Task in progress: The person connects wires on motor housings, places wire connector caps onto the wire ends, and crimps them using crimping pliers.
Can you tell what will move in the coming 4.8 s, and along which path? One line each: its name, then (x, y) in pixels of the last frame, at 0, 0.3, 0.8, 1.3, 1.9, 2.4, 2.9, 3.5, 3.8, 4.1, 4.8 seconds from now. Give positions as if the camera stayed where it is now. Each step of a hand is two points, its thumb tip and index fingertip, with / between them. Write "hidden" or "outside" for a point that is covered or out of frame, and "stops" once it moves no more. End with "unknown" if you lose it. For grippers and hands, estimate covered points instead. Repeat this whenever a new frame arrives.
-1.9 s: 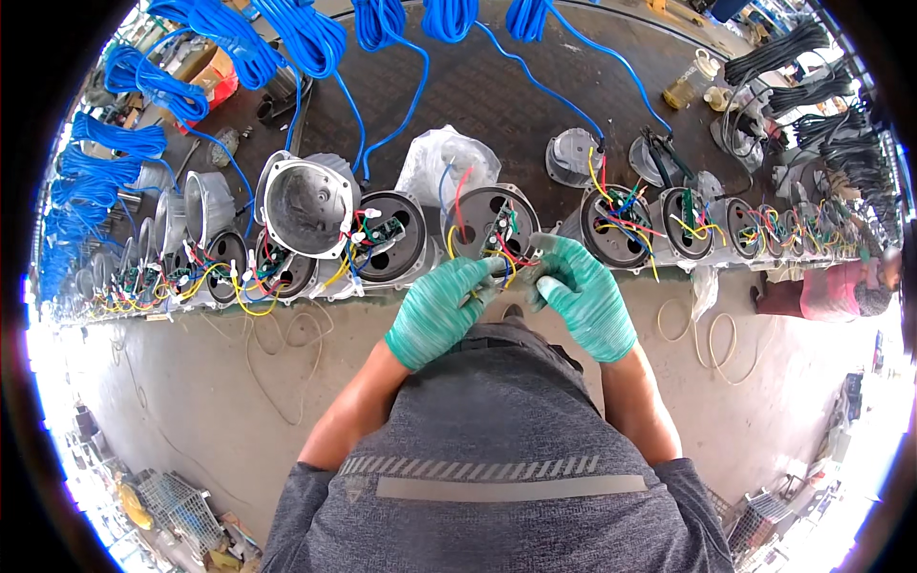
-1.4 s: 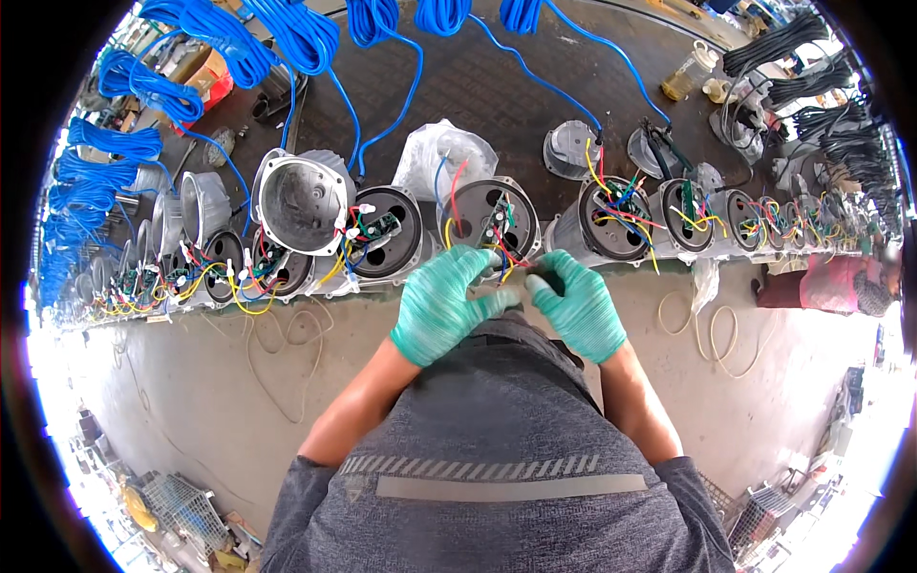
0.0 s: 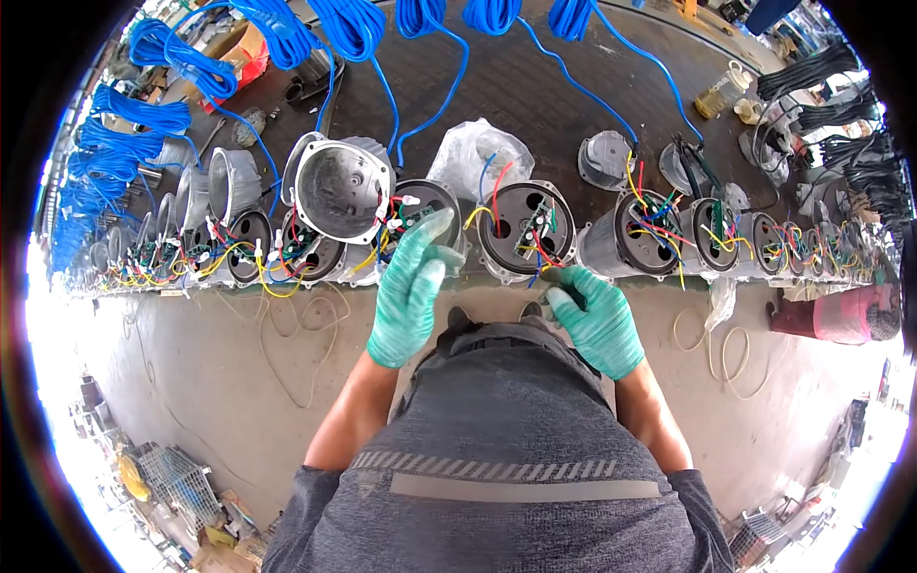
yellow wire pair: (477, 215) (490, 223) (482, 248) (485, 225) (521, 267) (524, 263) (541, 284) (540, 281) (540, 281) (538, 278) (509, 248)
left hand: (436, 259)/(448, 219) (474, 243)/(482, 216) (487, 255)/(496, 231) (478, 266)/(502, 245) (512, 287)/(543, 270) (512, 293)/(538, 277) (538, 298)/(550, 277) (534, 287)/(536, 273) (535, 288)/(537, 274) (536, 286)/(541, 270) (533, 293)/(546, 278)
right hand: (553, 292)/(548, 275) (544, 295)/(543, 270) (554, 297)/(559, 269) (569, 297)/(578, 289) (558, 320)/(548, 297) (569, 307)/(556, 283) (554, 296)/(556, 281) (570, 297)/(564, 268) (570, 298)/(555, 269) (572, 300)/(556, 271) (551, 291)/(547, 301)

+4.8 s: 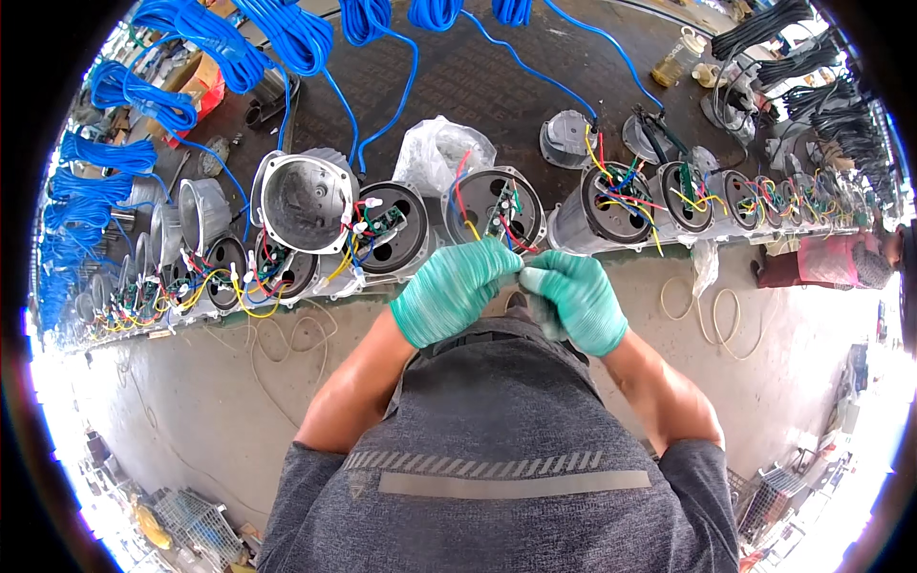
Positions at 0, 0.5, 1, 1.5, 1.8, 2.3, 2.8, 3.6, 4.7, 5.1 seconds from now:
clear plastic bag of connector caps: (443, 152) (443, 152) (443, 152) (443, 152) (443, 152) (450, 167) (524, 132) (533, 147) (528, 134) (528, 134)
yellow wire pair: (477, 236) (512, 272) (509, 267) (517, 263) (516, 275) (534, 283) (532, 292) (526, 286) (514, 267) (513, 266)
left hand: (508, 278)/(519, 261) (502, 281)/(513, 260) (502, 275)/(506, 258) (510, 278)/(516, 258) (509, 286)/(517, 272) (508, 298)/(524, 276) (507, 302)/(528, 283) (503, 300)/(519, 281) (506, 281)/(513, 264) (509, 281)/(511, 261)
right hand: (526, 274)/(523, 284) (526, 284)/(526, 260) (536, 278)/(532, 259) (533, 267)/(532, 260) (545, 144)/(539, 131) (486, 164)/(501, 167) (563, 115)/(569, 118) (540, 135)/(528, 132) (571, 271)/(563, 268) (556, 290)/(560, 277)

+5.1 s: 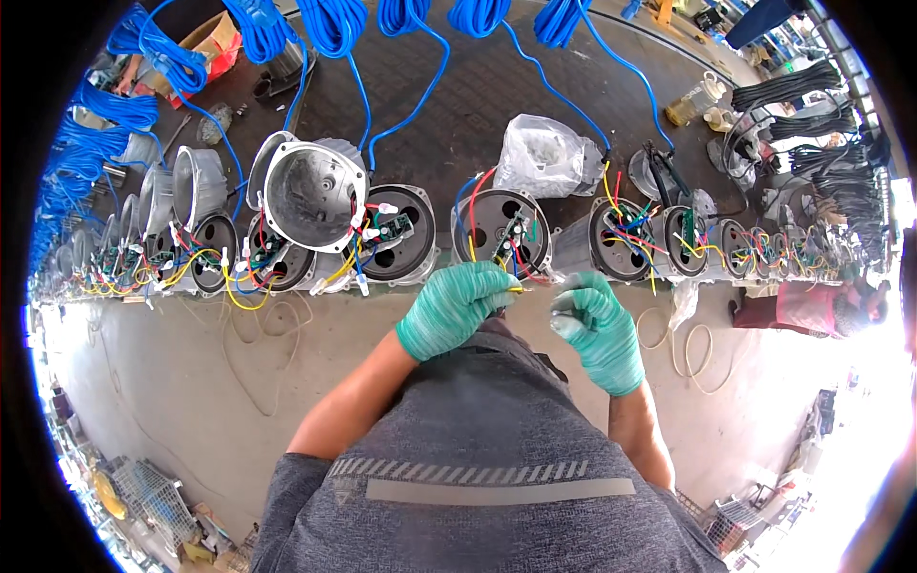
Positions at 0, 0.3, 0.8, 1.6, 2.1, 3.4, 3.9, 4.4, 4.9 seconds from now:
black crimping pliers: (662, 170) (662, 170) (662, 170) (662, 170) (659, 168) (585, 326) (540, 313) (541, 314) (667, 239)
yellow wire pair: (513, 289) (513, 289) (512, 290) (507, 268) (515, 256) (509, 271) (507, 270) (507, 275) (490, 272)
white wire connector cap: (556, 312) (562, 297) (538, 288) (513, 295) (511, 304) (522, 284) (522, 282) (522, 286) (454, 279)
left hand: (507, 304)/(511, 284) (508, 302)/(513, 283) (507, 302)/(514, 284) (507, 301)/(509, 290) (504, 310)/(511, 301) (505, 294)/(507, 280) (508, 297)/(509, 280) (507, 299)/(507, 283) (468, 275)/(467, 264)
right hand: (554, 320)/(560, 308) (558, 300)/(551, 296) (543, 293)/(542, 281) (701, 151)/(699, 147) (655, 195)/(670, 197) (587, 347)/(593, 288) (538, 342)/(549, 286) (536, 340)/(537, 289) (632, 259)/(668, 201)

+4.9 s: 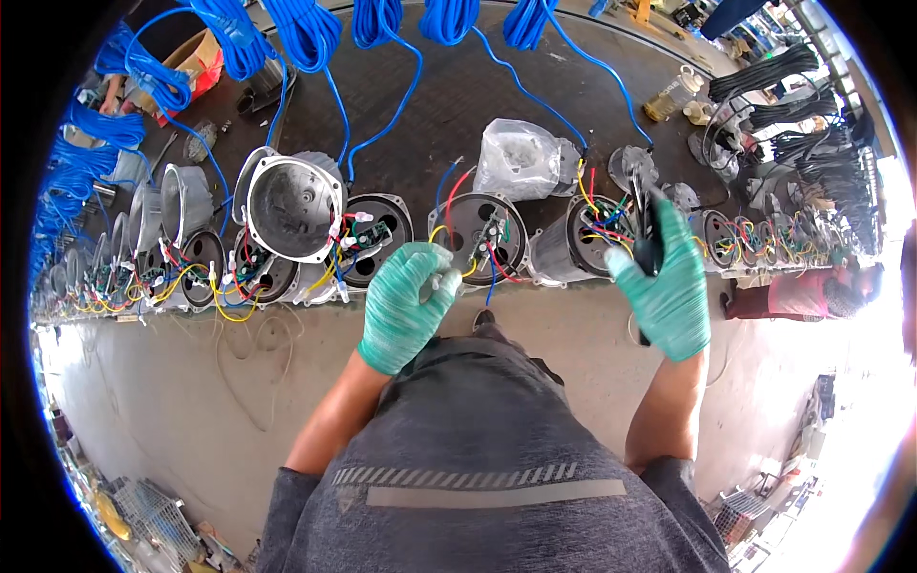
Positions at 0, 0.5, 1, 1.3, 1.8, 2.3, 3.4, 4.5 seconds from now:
black crimping pliers: (646, 232) (662, 181) (556, 152) stops
yellow wire pair: (464, 271) (462, 279) (468, 276) (462, 275) (462, 244) stops
blue wire pair: (443, 180) (443, 180) (443, 180) (443, 180) (443, 180) (444, 178) (497, 295) (506, 290)
white wire connector cap: (436, 282) (444, 290) (444, 288) (445, 287) (491, 323) stops
left hand: (449, 277)/(448, 267) (450, 294)/(452, 278) (458, 305)/(458, 284) (438, 290)/(445, 274) (449, 276)/(447, 270) (437, 197)/(434, 164) (478, 285)/(494, 265) (498, 295)/(505, 279)
right hand: (611, 253)/(646, 195) (633, 193)/(663, 152) (571, 172)/(554, 145) (569, 168)/(539, 152) (558, 295)/(554, 272) (495, 315)/(489, 292) (514, 316)/(513, 305) (519, 302)/(514, 284)

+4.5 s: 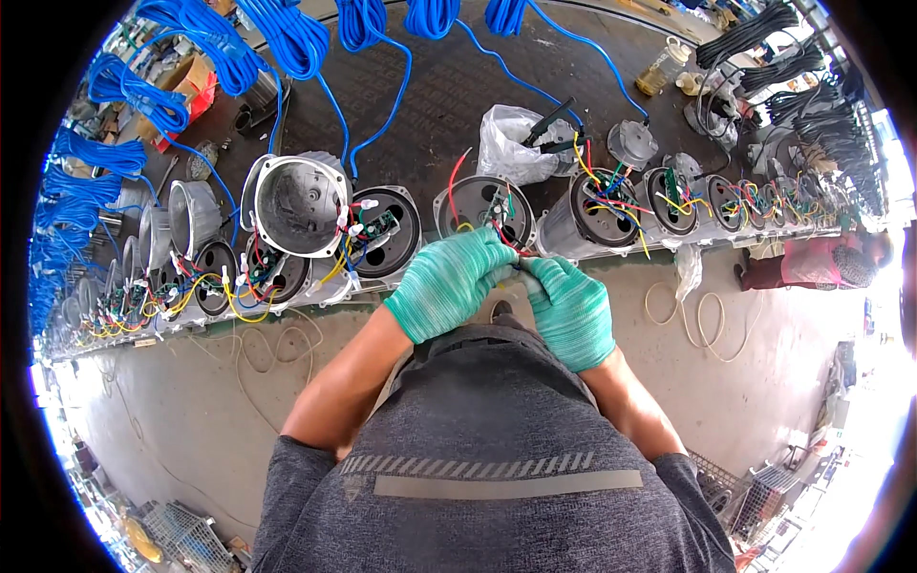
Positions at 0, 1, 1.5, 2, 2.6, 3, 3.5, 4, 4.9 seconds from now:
left hand: (507, 273)/(512, 256) (491, 281)/(500, 264) (489, 274)/(504, 255) (481, 277)/(502, 260) (496, 272)/(505, 253) (504, 282)/(510, 266) (496, 284)/(502, 269) (517, 270)/(523, 255) (503, 267)/(503, 253)
right hand: (528, 277)/(522, 260) (526, 284)/(520, 267) (538, 278)/(531, 250) (538, 269)/(523, 286) (528, 263)/(527, 258) (538, 131)/(532, 128) (510, 153)/(506, 149) (539, 119)/(536, 111) (536, 254)/(531, 242)

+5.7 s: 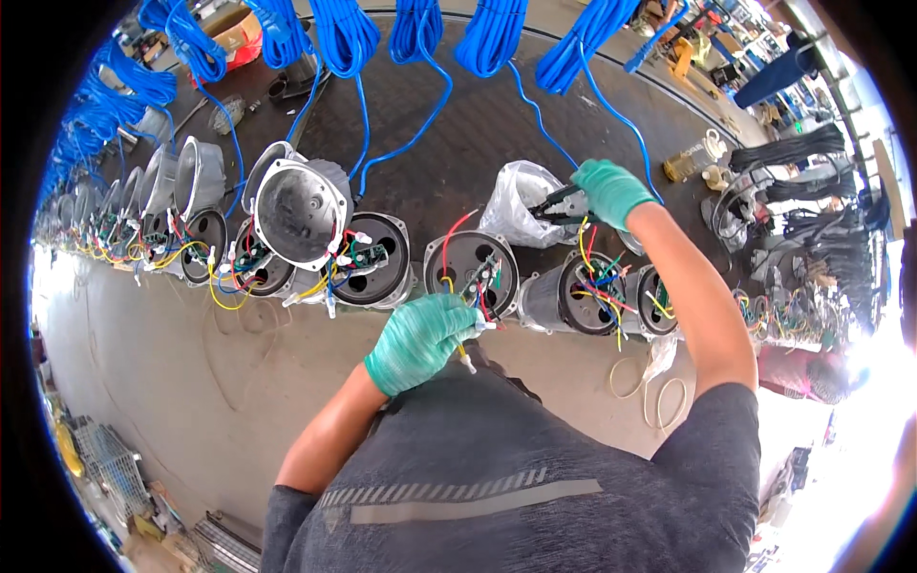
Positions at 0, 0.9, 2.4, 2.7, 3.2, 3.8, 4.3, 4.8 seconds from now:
black crimping pliers: (560, 205) (604, 345) (637, 330) (575, 185) (557, 203) stops
left hand: (473, 333)/(478, 319) (471, 331)/(479, 320) (464, 326)/(467, 305) (508, 532)/(501, 509) (521, 548)/(523, 520) (373, 303)/(383, 273) (453, 329)/(470, 308) (440, 305)/(455, 288)
right hand: (589, 196)/(580, 184) (585, 403)/(583, 371) (606, 361)/(621, 277) (592, 212)/(579, 166) (569, 213)/(540, 187) (594, 226)/(584, 204) (495, 348)/(504, 294) (488, 279)/(497, 262)

